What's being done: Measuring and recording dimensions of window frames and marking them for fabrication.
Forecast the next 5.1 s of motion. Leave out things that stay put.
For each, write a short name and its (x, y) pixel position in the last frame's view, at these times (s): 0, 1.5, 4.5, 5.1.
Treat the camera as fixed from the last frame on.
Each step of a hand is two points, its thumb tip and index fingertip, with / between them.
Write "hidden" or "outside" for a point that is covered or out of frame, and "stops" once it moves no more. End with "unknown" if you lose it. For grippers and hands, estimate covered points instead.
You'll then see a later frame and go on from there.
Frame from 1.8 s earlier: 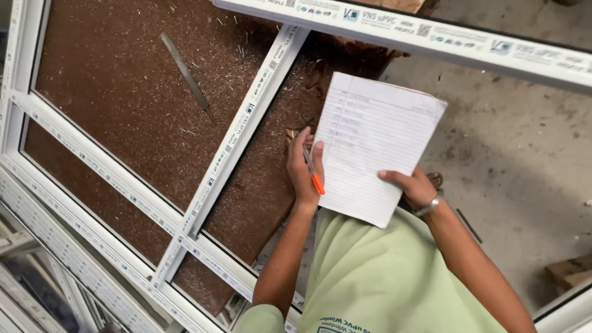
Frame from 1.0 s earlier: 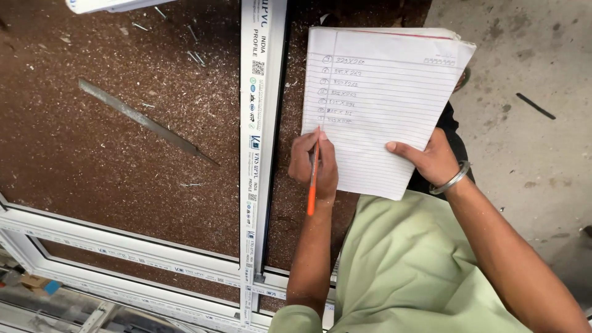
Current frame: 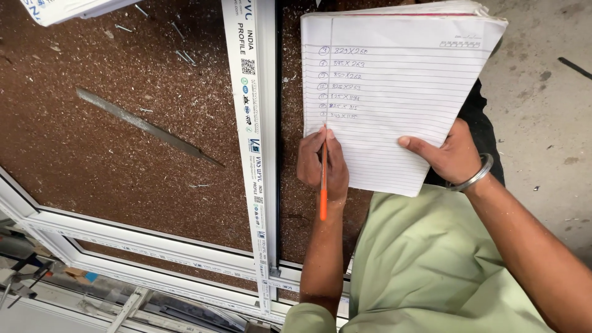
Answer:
white lined notebook: (390, 97) outside hidden hidden
pen with orange cap: (324, 176) outside hidden hidden
left hand: (328, 132)/(324, 131) outside unknown
right hand: (405, 143)/(405, 128) outside outside outside

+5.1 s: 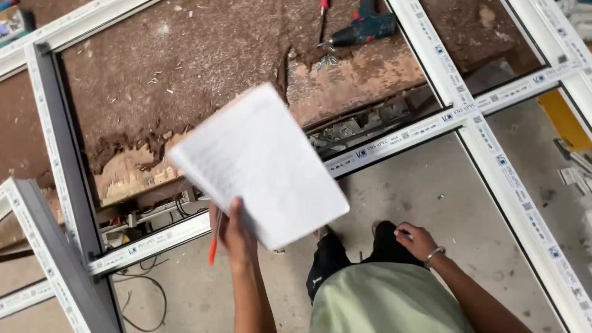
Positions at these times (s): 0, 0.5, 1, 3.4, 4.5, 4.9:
white lined notebook: (259, 166) (287, 93) (308, 103) stops
pen with orange cap: (215, 239) (262, 102) (407, 244) (447, 178) (447, 157) (447, 157)
orange tape measure: (403, 234) (448, 284) (442, 263) hidden outside outside
left hand: (237, 199)/(228, 186) (268, 93)/(254, 80) (441, 249)/(449, 242) (476, 165)/(473, 169) (470, 150)/(465, 152) (470, 150)/(468, 152)
right hand: (395, 236)/(396, 235) (447, 268)/(447, 268) (414, 261)/(458, 240) outside outside outside

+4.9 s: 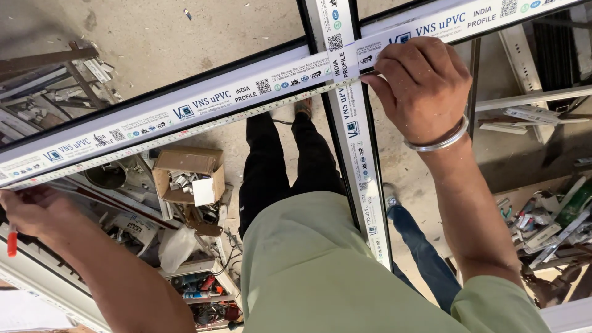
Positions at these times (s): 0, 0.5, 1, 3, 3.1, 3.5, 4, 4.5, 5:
pen with orange cap: (12, 237) outside outside outside outside (267, 309) outside hidden hidden
orange tape measure: (381, 71) (387, 96) (211, 260) hidden outside outside outside outside outside
left hand: outside/(9, 184) outside outside outside outside (267, 317)/(270, 314) outside outside outside
right hand: (368, 75)/(382, 70) (365, 98)/(385, 89) (221, 270)/(210, 256) unknown

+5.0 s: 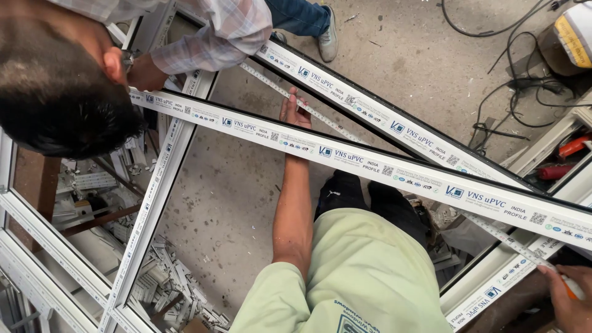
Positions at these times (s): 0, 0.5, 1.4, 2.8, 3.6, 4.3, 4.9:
pen with orange cap: hidden hidden hidden hidden hidden (351, 197) (364, 256)
orange tape measure: (573, 287) outside outside hidden outside (472, 309) outside
left hand: (290, 98)/(293, 91) (303, 97)/(304, 86) (297, 96)/(301, 86) (302, 91)/(303, 84) (304, 93)/(306, 82) (374, 209)/(373, 211) (379, 279)/(368, 276)
right hand: (546, 273)/(561, 280) (569, 257)/outside (571, 253)/(591, 262) unknown

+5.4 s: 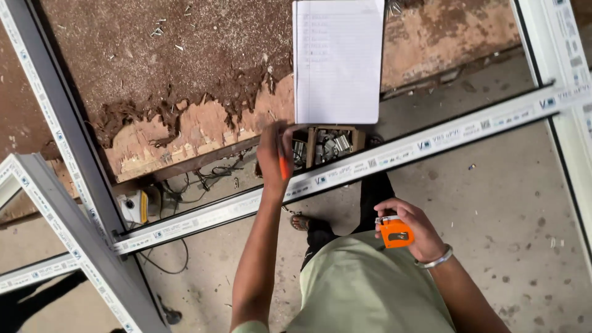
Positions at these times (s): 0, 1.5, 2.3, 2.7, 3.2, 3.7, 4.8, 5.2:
pen with orange cap: (282, 159) (302, 71) (302, 68) (302, 67) (301, 68) (300, 79) (586, 214) (543, 262)
orange tape measure: (397, 232) (351, 59) (351, 59) (350, 56) (348, 57) (369, 70) outside outside
left hand: (287, 133)/(283, 126) (309, 49)/(305, 49) (306, 48)/(303, 49) (306, 48)/(303, 48) (305, 48)/(302, 49) (298, 45)/(301, 49) outside (577, 253)/(573, 253)
right hand: (400, 210)/(380, 210) (336, 65)/(329, 48) (336, 66)/(328, 47) (336, 66)/(329, 38) (333, 66)/(326, 39) (353, 72)/(353, 49) outside outside

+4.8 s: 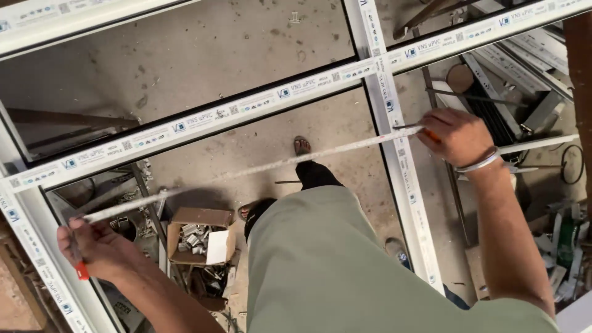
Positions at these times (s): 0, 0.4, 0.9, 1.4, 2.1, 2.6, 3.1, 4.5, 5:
pen with orange cap: (79, 259) (198, 197) (123, 213) (98, 231) (97, 224) (99, 222) (99, 222) outside outside
orange tape measure: (431, 133) (415, 107) (413, 88) (406, 71) (408, 67) (408, 67) (409, 67) (254, 224) outside
left hand: (97, 216)/(87, 217) (188, 169)/(191, 168) (113, 183)/(121, 182) (98, 187)/(102, 181) (89, 185)/(99, 181) (93, 183)/(103, 180) (93, 184)/(104, 180) (185, 321)/(204, 303) outside
right hand: (415, 139)/(420, 130) (406, 109)/(408, 103) (403, 96)/(406, 94) (397, 77)/(403, 68) (395, 71)/(401, 67) (395, 70)/(402, 67) (395, 71)/(402, 67) (230, 225)/(228, 203) outside

